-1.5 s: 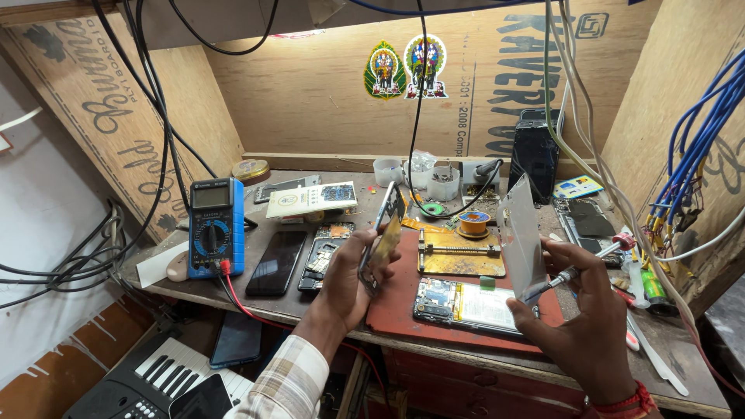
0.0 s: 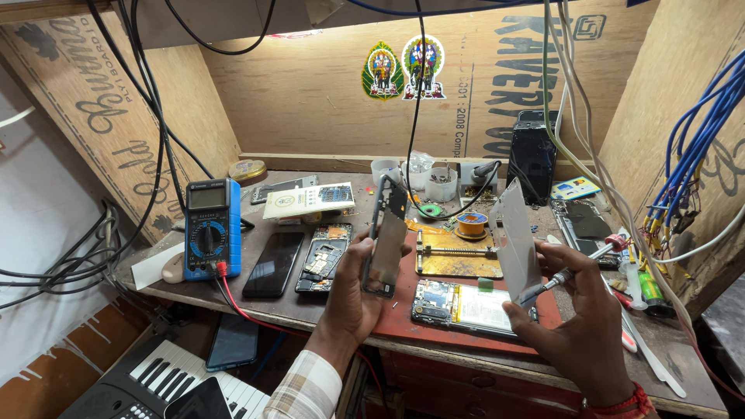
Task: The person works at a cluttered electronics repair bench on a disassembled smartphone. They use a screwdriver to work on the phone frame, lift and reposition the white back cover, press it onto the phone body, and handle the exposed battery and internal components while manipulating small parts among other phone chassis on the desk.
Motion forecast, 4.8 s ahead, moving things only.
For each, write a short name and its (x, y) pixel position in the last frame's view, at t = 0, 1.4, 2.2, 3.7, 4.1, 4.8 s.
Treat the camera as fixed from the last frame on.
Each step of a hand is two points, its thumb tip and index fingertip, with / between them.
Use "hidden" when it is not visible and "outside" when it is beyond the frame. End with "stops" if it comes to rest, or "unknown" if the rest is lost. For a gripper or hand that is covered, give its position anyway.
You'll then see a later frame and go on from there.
precision screwdriver with pink cap: (567, 274) (567, 273) (493, 317) (548, 324) (550, 324) (541, 322)
white phone back cover with dark inner side: (518, 242) (517, 243) (445, 294) (459, 315) (461, 314) (455, 313)
phone mid-frame with silver rim: (385, 237) (385, 243) (439, 297) (450, 303) (452, 302) (452, 311)
left hand: (367, 241)/(387, 224) (357, 245)/(402, 222) (414, 304)/(459, 277) (418, 305)/(465, 282) (418, 306)/(468, 281) (411, 302)/(467, 273)
right hand: (508, 305)/(548, 244) (507, 305)/(547, 244) (438, 350)/(476, 283) (487, 336)/(509, 307) (489, 337)/(511, 308) (494, 339)/(503, 301)

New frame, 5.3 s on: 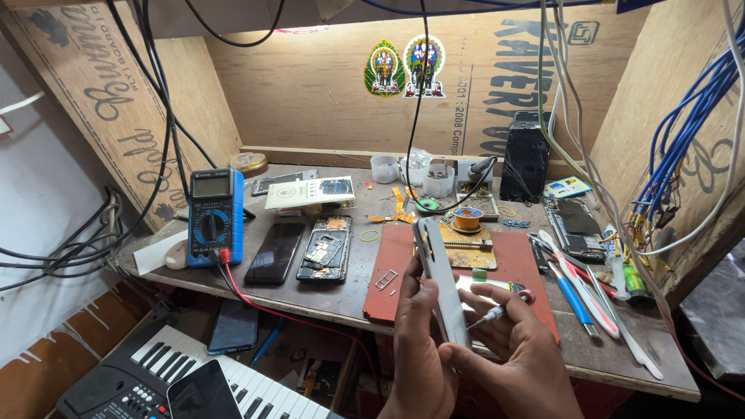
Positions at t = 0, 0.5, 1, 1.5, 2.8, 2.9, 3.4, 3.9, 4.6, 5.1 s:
precision screwdriver with pink cap: (494, 313) (493, 302) (450, 267) (374, 222) (575, 251) (571, 257) (557, 259) (554, 257) (553, 255) (563, 264)
white phone back cover with dark inner side: (446, 285) (441, 281) (390, 262) (337, 235) (317, 232) stops
phone mid-frame with silver rim: (436, 285) (429, 284) (352, 264) (265, 288) (488, 278) (485, 281) (469, 286) (464, 286) (463, 279) (459, 268)
left hand: (426, 285)/(433, 252) (424, 274)/(430, 252) (339, 251)/(356, 251) (218, 279)/(259, 257) (405, 270)/(397, 244) (404, 288)/(398, 248) (424, 322)/(414, 238) (427, 319)/(411, 247) (427, 316)/(410, 242) (410, 287)/(398, 230)
right hand: (452, 348)/(471, 284) (456, 334)/(469, 282) (418, 278)/(424, 266) (346, 232)/(359, 228) (544, 258)/(544, 252) (538, 263)/(538, 260) (526, 270)/(525, 264) (525, 269)/(519, 256) (532, 271)/(523, 250) (529, 277)/(533, 266)

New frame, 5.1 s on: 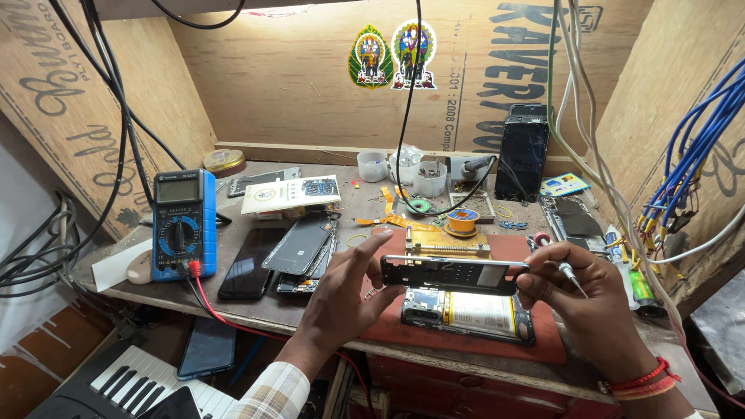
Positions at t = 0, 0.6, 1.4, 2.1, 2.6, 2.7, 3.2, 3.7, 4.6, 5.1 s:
precision screwdriver with pink cap: (562, 267) (555, 266) (537, 268) (573, 264) (571, 257) (571, 258) (562, 260) (582, 249) (579, 260) (582, 260)
phone mid-frame with silver rim: (454, 274) (449, 291) (448, 286) (457, 262) (464, 255) (463, 255) (455, 262) (407, 241) (368, 249) (380, 248)
left hand: (402, 294)/(388, 234) (391, 292)/(399, 259) (401, 290)/(392, 262) (389, 267)/(370, 270) (422, 315)/(394, 238) (414, 300)/(391, 236) (389, 275)/(387, 266) (346, 250)/(340, 247) (318, 217)/(327, 219) (342, 220)/(347, 221)
right hand: (526, 281)/(531, 270) (517, 290)/(524, 268) (500, 313)/(504, 260) (532, 271)/(535, 253) (532, 273)/(536, 251) (532, 274)/(536, 253) (529, 277)/(528, 254) (548, 255)/(552, 239) (547, 267)/(550, 252) (550, 267)/(552, 253)

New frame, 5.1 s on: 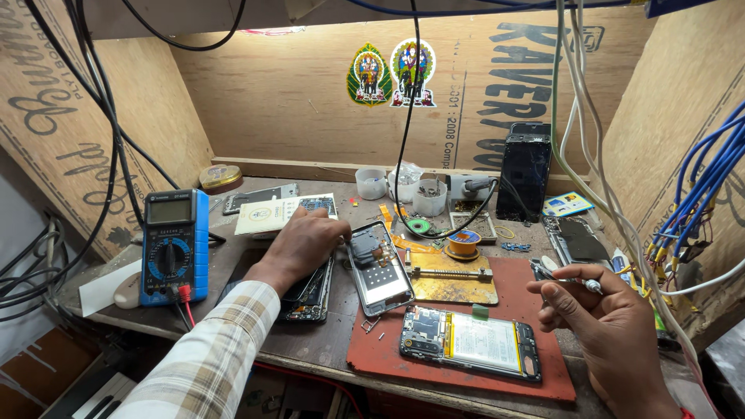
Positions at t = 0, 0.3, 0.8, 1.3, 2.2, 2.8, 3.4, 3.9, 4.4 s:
precision screwdriver with pink cap: (587, 284) (587, 282) (586, 280) (584, 279) (586, 279) (587, 278) (586, 278) (586, 280) (614, 277)
phone mid-frame with silver rim: (378, 268) (377, 274) (374, 271) (374, 271) (374, 271) (374, 271) (374, 271) (374, 271) (374, 282)
left hand: (339, 238)/(345, 239) (352, 261)/(351, 262) (371, 328)/(366, 324) (362, 325)/(348, 332) (365, 327)/(361, 328) (380, 327)/(374, 331) (367, 277)/(370, 264) (355, 273)/(347, 266) (350, 284)/(351, 273)
right hand: (554, 290)/(556, 276) (556, 287)/(559, 274) (552, 285)/(556, 270) (552, 286)/(555, 269) (552, 286)/(556, 271) (554, 285)/(558, 270) (552, 285)/(557, 271) (553, 287)/(558, 271) (611, 274)/(582, 248)

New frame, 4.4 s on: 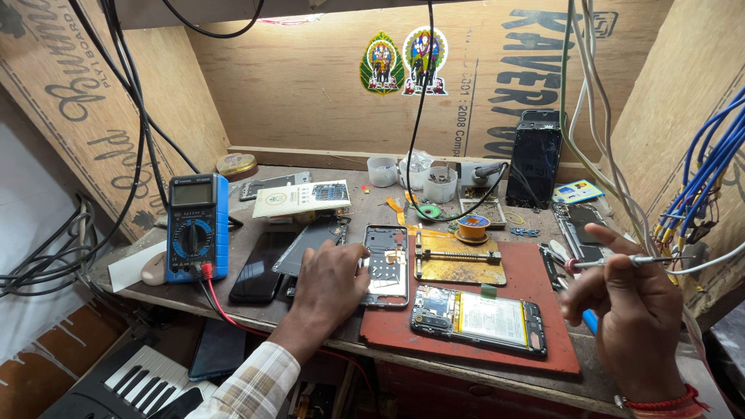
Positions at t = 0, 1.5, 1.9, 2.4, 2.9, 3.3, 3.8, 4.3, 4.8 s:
precision screwdriver with pink cap: (623, 261) (583, 301) (627, 290) (584, 243) (570, 259) (566, 260) (560, 260) (553, 258) (553, 262)
phone mid-frame with silver rim: (385, 267) (388, 287) stops
left hand: (361, 268)/(363, 258) (377, 291)/(359, 265) (376, 286)/(357, 263) (378, 287)/(359, 265) (375, 289)/(358, 265) (375, 290)/(358, 267) (376, 291)/(360, 267) (378, 296)/(361, 268) (407, 377)/(420, 302)
right hand: (619, 257)/(591, 234) (591, 269)/(571, 261) (606, 277)/(573, 272) (569, 251)/(618, 198) (553, 264)/(587, 220) (547, 266)/(579, 221) (535, 269)/(574, 216) (532, 271)/(560, 221) (541, 271)/(558, 223)

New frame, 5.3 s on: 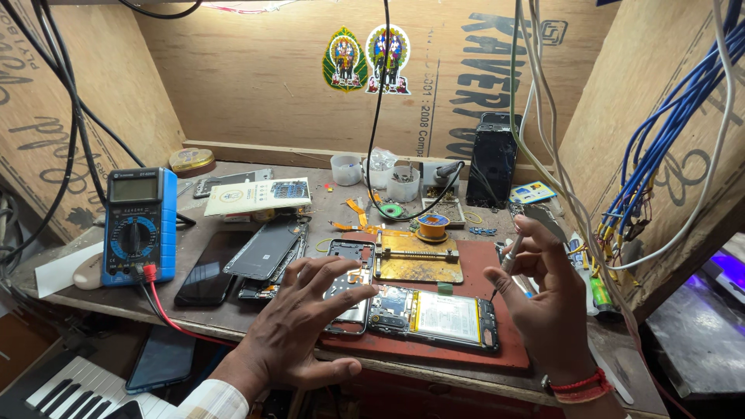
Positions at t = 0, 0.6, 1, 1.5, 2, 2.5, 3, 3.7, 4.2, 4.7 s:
precision screwdriver with pink cap: (509, 261) (509, 257) (510, 259) (512, 258) (513, 258) (512, 258) (516, 258) (521, 255) (514, 254) (524, 251)
left hand: (362, 370)/(372, 288) (361, 367)/(373, 287) (362, 366)/(372, 286) (363, 364)/(373, 284) (363, 362)/(372, 283) (364, 363)/(371, 283) (364, 362)/(371, 283) (364, 327)/(360, 273) (474, 306)/(461, 292) (337, 269)/(331, 269)
right hand: (489, 274)/(517, 221) (492, 274)/(520, 215) (491, 273)/(520, 214) (500, 275)/(526, 213) (498, 273)/(528, 213) (501, 273)/(528, 211) (505, 270)/(535, 211) (510, 265)/(548, 210) (507, 267)/(547, 213) (513, 261)/(558, 213)

